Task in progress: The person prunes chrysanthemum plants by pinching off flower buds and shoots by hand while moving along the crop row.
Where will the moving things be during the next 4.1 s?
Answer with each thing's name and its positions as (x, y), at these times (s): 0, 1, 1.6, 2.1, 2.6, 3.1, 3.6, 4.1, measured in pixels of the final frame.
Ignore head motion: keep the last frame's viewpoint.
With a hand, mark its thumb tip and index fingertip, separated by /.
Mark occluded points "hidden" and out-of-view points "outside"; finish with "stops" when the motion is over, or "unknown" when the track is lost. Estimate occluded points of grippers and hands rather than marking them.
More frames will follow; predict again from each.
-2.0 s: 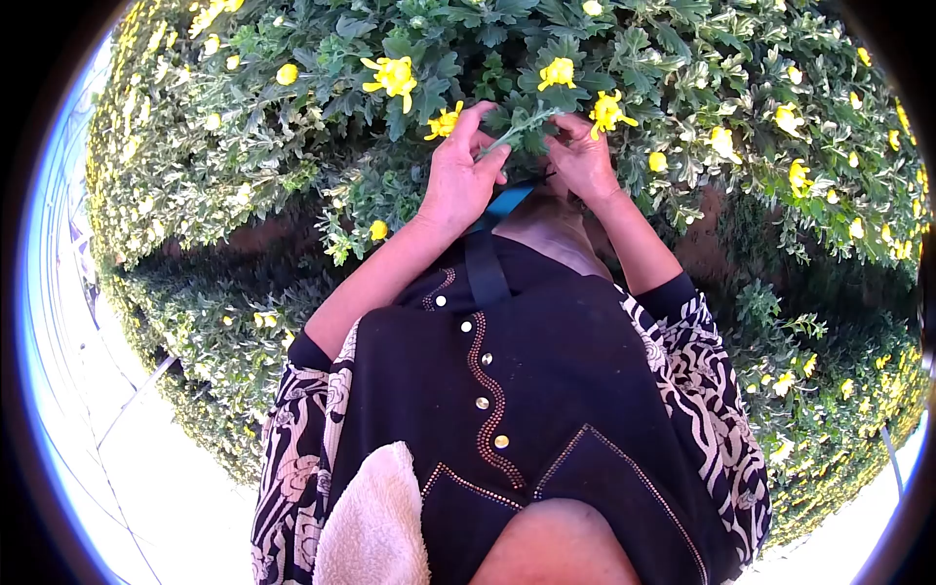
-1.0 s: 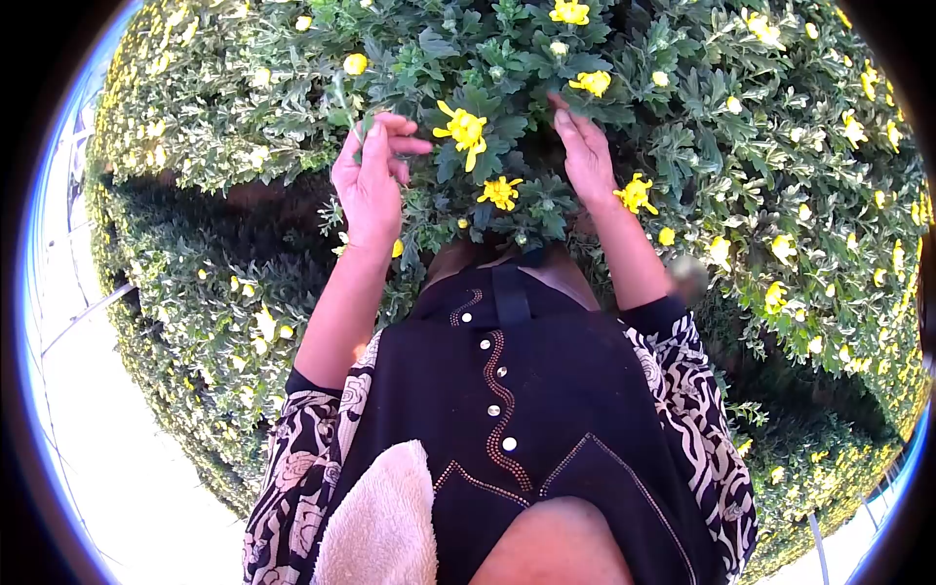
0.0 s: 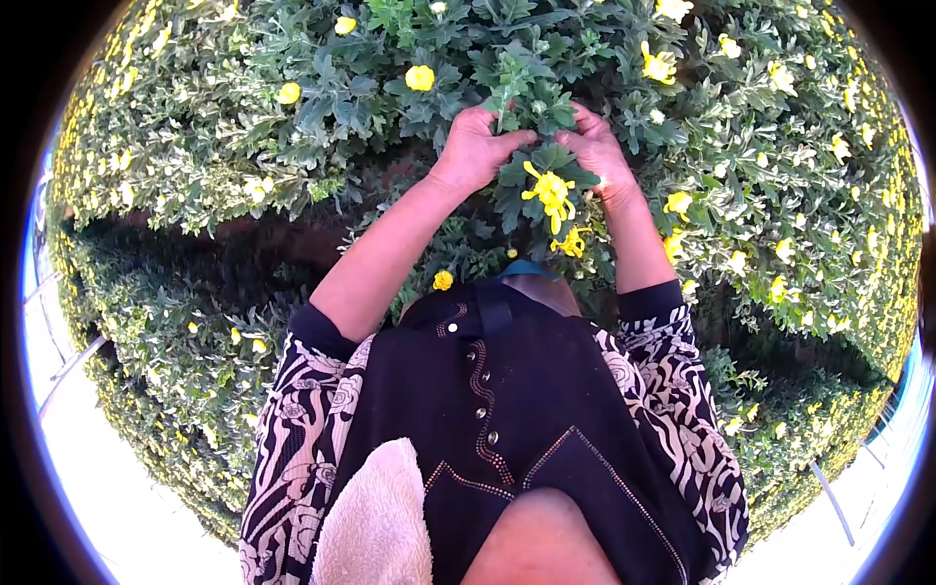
bunch of thin gray-green chrysanthemum shoots: (506, 85) (438, 118) (450, 94) (420, 96) (478, 73) (505, 69) (512, 72) (488, 78)
small bunch of green leafy shoots: hidden (614, 126) (548, 114) (573, 119) (621, 77) (597, 79) (595, 83) (605, 86)
left hand: (533, 135)/(533, 114) (485, 132)/(481, 133) (495, 93)/(479, 80) (453, 102)/(446, 120) (524, 75)/(524, 81) (549, 94)/(549, 73) (551, 94)/(548, 75) (531, 85)/(521, 71)
right hand: (549, 134)/(544, 104) (566, 141)/(558, 125) (520, 122)/(509, 84) (532, 124)/(524, 111) (588, 78)/(599, 49) (569, 93)/(560, 63) (560, 89)/(549, 68) (571, 88)/(562, 83)

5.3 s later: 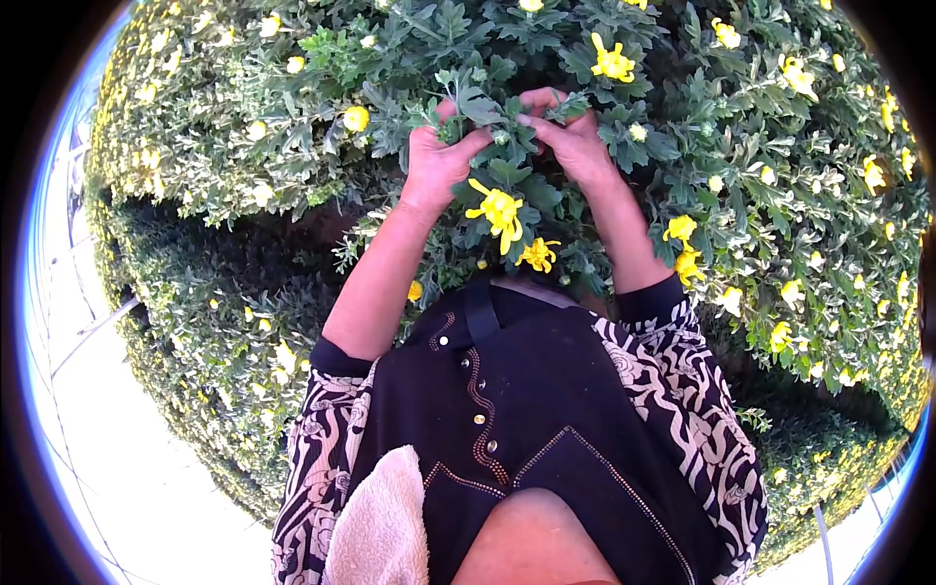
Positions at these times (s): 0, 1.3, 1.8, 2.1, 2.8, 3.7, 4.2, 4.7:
bunch of thin gray-green chrysanthemum shoots: (443, 123) (446, 119) (441, 107) (452, 101) (249, 235) hidden hidden hidden
small bunch of green leafy shoots: (572, 107) (565, 85) (558, 107) (570, 114) (600, 347) hidden hidden hidden
left hand: (491, 133)/(484, 105) (493, 128)/(487, 104) (490, 107)/(486, 95) (478, 114)/(476, 112) (273, 225)/(277, 219) (368, 353)/(393, 349) (476, 284)/(477, 285) (471, 238)/(470, 215)
right hand: (519, 122)/(511, 102) (511, 104)/(503, 100) (508, 118)/(505, 93) (514, 111)/(513, 100) (549, 325)/(550, 314) (496, 267)/(480, 243) (525, 245)/(500, 222) (481, 249)/(476, 226)

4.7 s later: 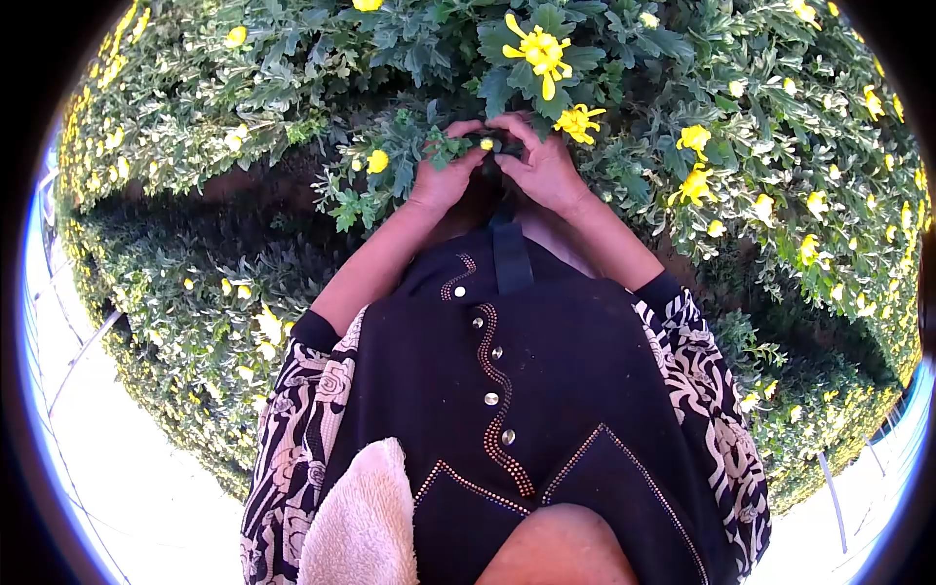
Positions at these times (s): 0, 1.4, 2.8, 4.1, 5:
left hand: (482, 153)/(479, 128) (514, 101)/(510, 54) (451, 163)/(456, 147) (465, 165)/(470, 151) (463, 185)/(469, 169)
right hand: (499, 157)/(492, 131) (536, 75)/(547, 50) (607, 212)/(608, 217) (666, 198)/(669, 202) (692, 189)/(690, 182)

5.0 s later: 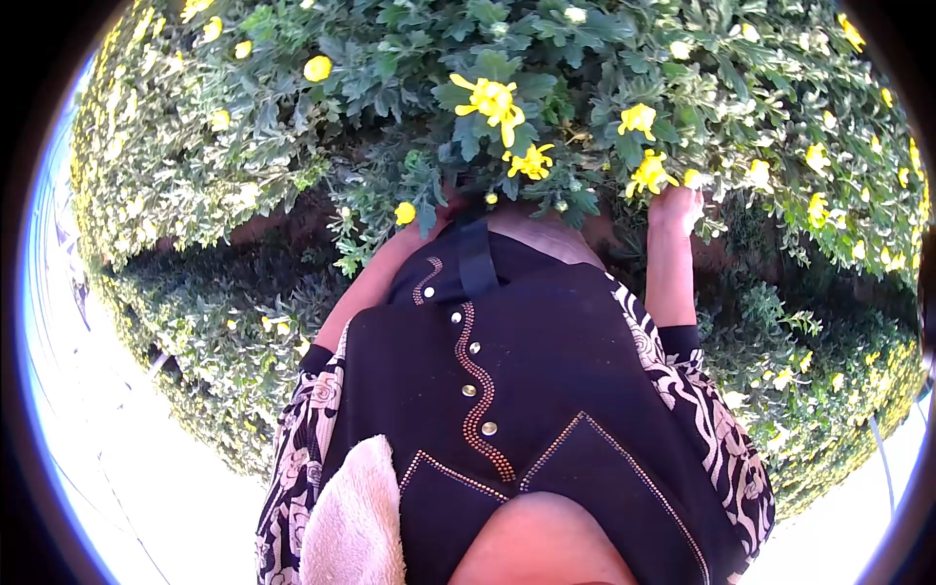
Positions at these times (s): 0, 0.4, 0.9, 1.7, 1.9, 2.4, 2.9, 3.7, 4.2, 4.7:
left hand: (460, 204)/(463, 188) (437, 206)/(440, 189) (387, 198)/(372, 170) (410, 207)/(412, 180) (401, 209)/(406, 187) (382, 237)/(393, 220) (348, 260)/(356, 241) (333, 199)/(338, 192) (328, 166)/(318, 149) (301, 159)/(298, 149)
right hand: (685, 168)/(683, 160) (556, 236)/(555, 227) (414, 171)/(410, 158) (415, 136)/(413, 126) (420, 136)/(426, 132) (444, 138)/(443, 123) (374, 124)/(390, 110) (363, 97)/(353, 94) (352, 148)/(342, 141) (324, 128)/(327, 120)

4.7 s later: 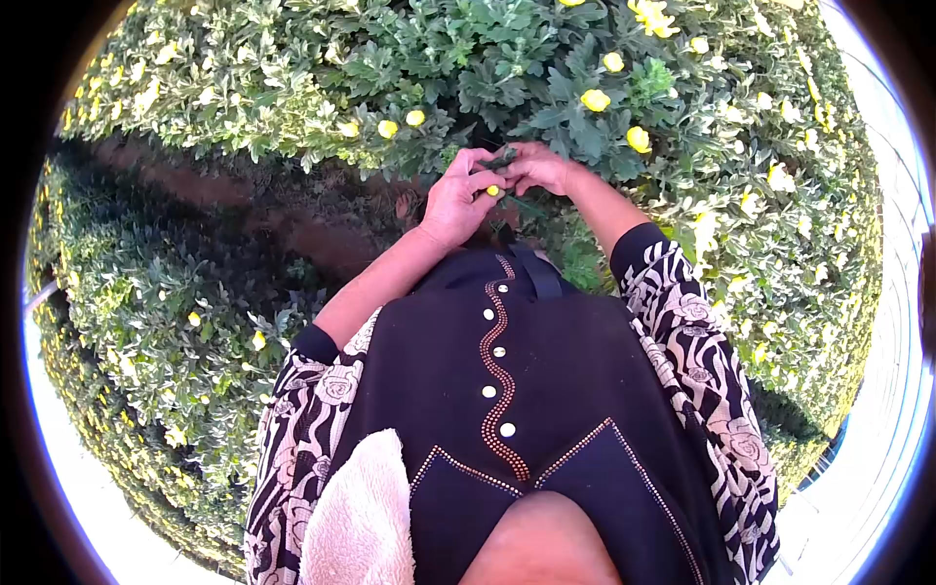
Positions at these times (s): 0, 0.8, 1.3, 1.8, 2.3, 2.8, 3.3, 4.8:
bright green leafy side shoot: hidden hidden hidden (540, 273) (540, 259) (542, 260) (564, 266) hidden
left hand: (497, 197)/(504, 185) (466, 185)/(471, 179) (537, 164)/(547, 159) (545, 227)/(566, 222) (548, 228)/(561, 227) (548, 221)/(561, 221) (556, 229)/(564, 225) (563, 217)/(562, 213)
right hand: (502, 170)/(496, 159) (491, 189)/(508, 177) (548, 265)/(547, 268) (575, 253)/(579, 239) (582, 243)/(582, 233) (587, 244)/(588, 235) (589, 250)/(596, 237) (565, 246)/(565, 235)

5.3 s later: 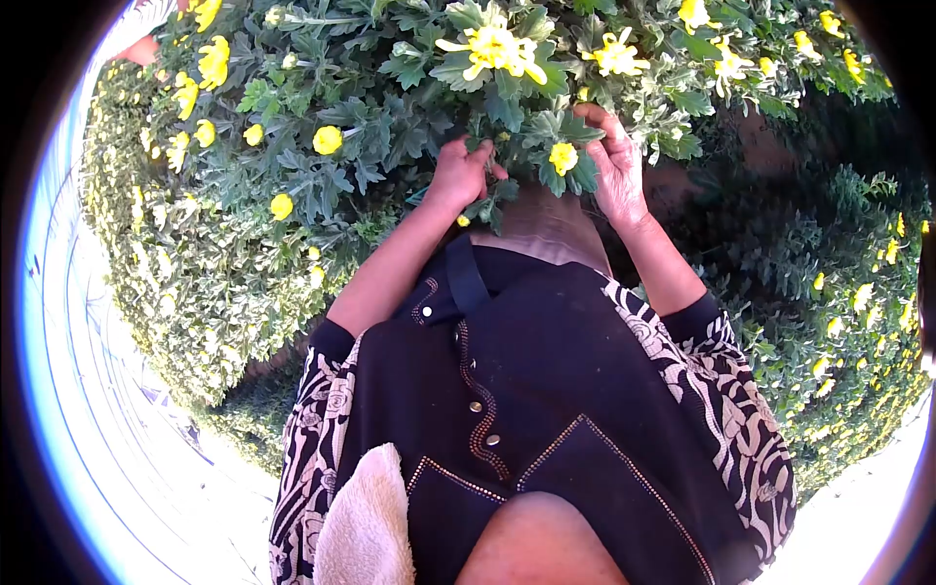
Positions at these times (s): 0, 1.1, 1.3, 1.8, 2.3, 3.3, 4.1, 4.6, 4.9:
small dark green sprig: (477, 143) (508, 179) (492, 182) (478, 188) hidden hidden hidden hidden hidden
left hand: (490, 143)/(495, 148) (529, 186)/(542, 176) (519, 183)/(531, 171) (499, 189)/(508, 173) (375, 203)/(378, 184) (359, 94)/(354, 92) (368, 123)/(358, 113) (303, 163)/(299, 155) (323, 177)/(318, 163)
right hand: (583, 136)/(576, 115) (523, 128)/(515, 112) (542, 118)/(537, 103) (570, 111)/(565, 99) (460, 201)/(454, 177) (366, 69)/(357, 57) (308, 76)/(296, 73) (292, 100)/(293, 104) (354, 72)/(360, 86)

